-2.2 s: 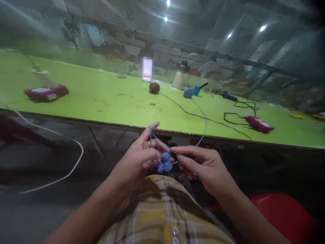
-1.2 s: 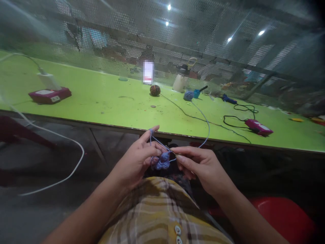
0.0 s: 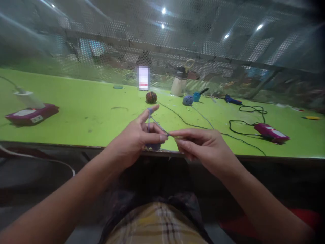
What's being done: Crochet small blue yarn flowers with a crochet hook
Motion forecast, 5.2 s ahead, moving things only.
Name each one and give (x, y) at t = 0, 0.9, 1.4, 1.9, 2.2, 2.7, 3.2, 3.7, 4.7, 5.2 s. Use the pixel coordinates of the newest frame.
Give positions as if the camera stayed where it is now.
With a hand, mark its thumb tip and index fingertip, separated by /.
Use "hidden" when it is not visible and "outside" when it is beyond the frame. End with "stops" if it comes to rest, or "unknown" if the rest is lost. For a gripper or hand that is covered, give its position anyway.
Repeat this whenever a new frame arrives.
small blue crocheted flower: (155, 145) (158, 107) (154, 106) (156, 111) (155, 106) (156, 112) (155, 111) (153, 110) (156, 111) (156, 112)
crochet hook: (171, 136) (165, 96) (164, 103) (165, 108) stops
left hand: (171, 137)/(158, 106) (166, 94)/(158, 87) (164, 95)/(156, 93) (163, 105)/(152, 93) (161, 107)/(155, 82) (164, 102)/(152, 95) (164, 100)/(153, 96) (162, 98)/(151, 95) (163, 105)/(162, 97) (161, 105)/(159, 95)
right hand: (177, 143)/(167, 136) (168, 98)/(163, 96) (167, 105)/(163, 104) (165, 109)/(160, 109) (165, 108)/(160, 108) (164, 104)/(161, 103) stops

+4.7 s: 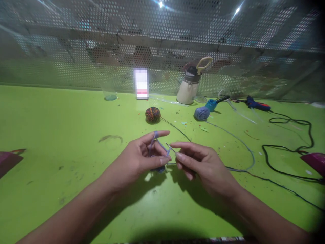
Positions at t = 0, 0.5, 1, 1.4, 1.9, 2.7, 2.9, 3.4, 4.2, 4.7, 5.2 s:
small blue crocheted flower: (161, 167) (160, 165) (157, 159) (160, 157) (164, 156) (163, 154) (163, 154) (160, 154) (163, 158) (164, 162) (162, 157)
crochet hook: (174, 151) (174, 151) (173, 153) (170, 142) (179, 147) (178, 146) (178, 147) (176, 149) stops
left hand: (172, 159)/(169, 133) (169, 158)/(163, 126) (167, 156)/(159, 117) (169, 158)/(187, 139) (173, 158)/(165, 127) (167, 154)/(167, 128) (167, 155)/(166, 130) (165, 154)/(169, 135) (166, 159)/(169, 129) (165, 160)/(167, 127) (166, 159)/(169, 132)
right hand: (175, 156)/(168, 147) (176, 155)/(167, 147) (174, 157)/(165, 150) (175, 152)/(170, 147) (179, 151)/(174, 144) (178, 151)/(174, 144) (178, 150)/(172, 144) (180, 154)/(171, 148) (174, 157)/(167, 149) (182, 158)/(172, 151) (179, 157)/(171, 150)

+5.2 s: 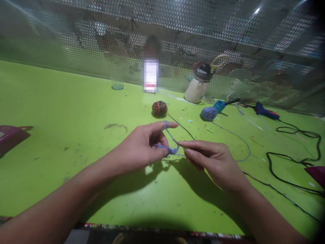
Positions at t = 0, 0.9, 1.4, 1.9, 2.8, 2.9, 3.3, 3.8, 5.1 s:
small blue crocheted flower: (168, 150) (168, 156) (168, 148) (169, 157) (169, 156) (170, 158) hidden hidden hidden
crochet hook: (182, 146) (180, 154) (184, 145) (182, 149) (178, 148) (178, 150) (196, 165) outside hidden
left hand: (172, 152)/(177, 127) (172, 154)/(176, 134) (175, 145)/(174, 125) (176, 159)/(181, 131) (180, 152)/(170, 117) (181, 151)/(171, 118) (191, 156)/(183, 113) unknown
right hand: (185, 151)/(177, 144) (187, 158)/(176, 153) (185, 150)/(178, 142) (184, 153)/(175, 146) (178, 152)/(171, 146) (178, 152)/(171, 147) (191, 162)/(181, 148) outside unknown

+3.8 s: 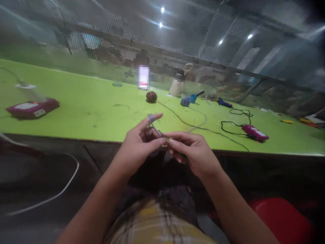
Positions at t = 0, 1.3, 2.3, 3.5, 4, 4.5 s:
small blue crocheted flower: hidden (162, 162) (156, 176) (160, 179) (166, 170) (163, 153)
crochet hook: (170, 144) (178, 153) (179, 157) (177, 156) (177, 152) (175, 141)
left hand: (173, 141)/(163, 116) (177, 149)/(163, 120) (174, 160)/(168, 126) (180, 165)/(178, 136) (177, 163)/(171, 128) (166, 154)/(169, 133)
right hand: (168, 144)/(162, 137) (178, 151)/(171, 143) (184, 165)/(176, 158) (180, 161)/(172, 153) (177, 157)/(171, 147) (177, 146)/(173, 139)

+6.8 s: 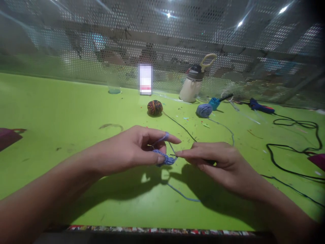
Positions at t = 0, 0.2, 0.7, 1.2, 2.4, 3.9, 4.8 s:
crochet hook: (177, 156) (177, 158) (174, 161) (173, 160) (170, 163) (170, 150) (177, 154)
left hand: (172, 159)/(182, 144) (172, 158)/(180, 141) (169, 156)/(178, 145) (169, 157)/(176, 145) (169, 159)/(173, 151) (171, 149)/(172, 134) (174, 153)/(179, 143)
right hand: (194, 159)/(176, 160) (195, 161)/(177, 161) (196, 165)/(174, 166) (196, 165)/(174, 165) (188, 168)/(175, 168) (189, 160)/(171, 148) (180, 160)/(169, 152)

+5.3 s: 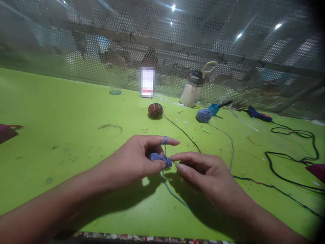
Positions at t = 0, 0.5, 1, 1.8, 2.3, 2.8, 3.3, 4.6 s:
small blue crocheted flower: (161, 160) (162, 162) (161, 161) (161, 168) (160, 172) (159, 174) (160, 175) (159, 171)
crochet hook: (175, 162) (174, 164) (173, 164) (175, 170) (177, 175) (176, 176) (177, 179) (177, 175)
left hand: (170, 163)/(177, 143) (171, 170)/(182, 148) (173, 171)/(180, 148) (172, 183)/(186, 154) (169, 189)/(186, 155) (168, 190)/(186, 160) (165, 191)/(188, 161) (164, 182)/(185, 157)
right hand: (175, 167)/(166, 161) (179, 170)/(170, 169) (179, 170)/(171, 169) (189, 175)/(177, 175) (194, 181)/(180, 180) (194, 182)/(180, 181) (200, 182)/(182, 184) (196, 184)/(183, 178)

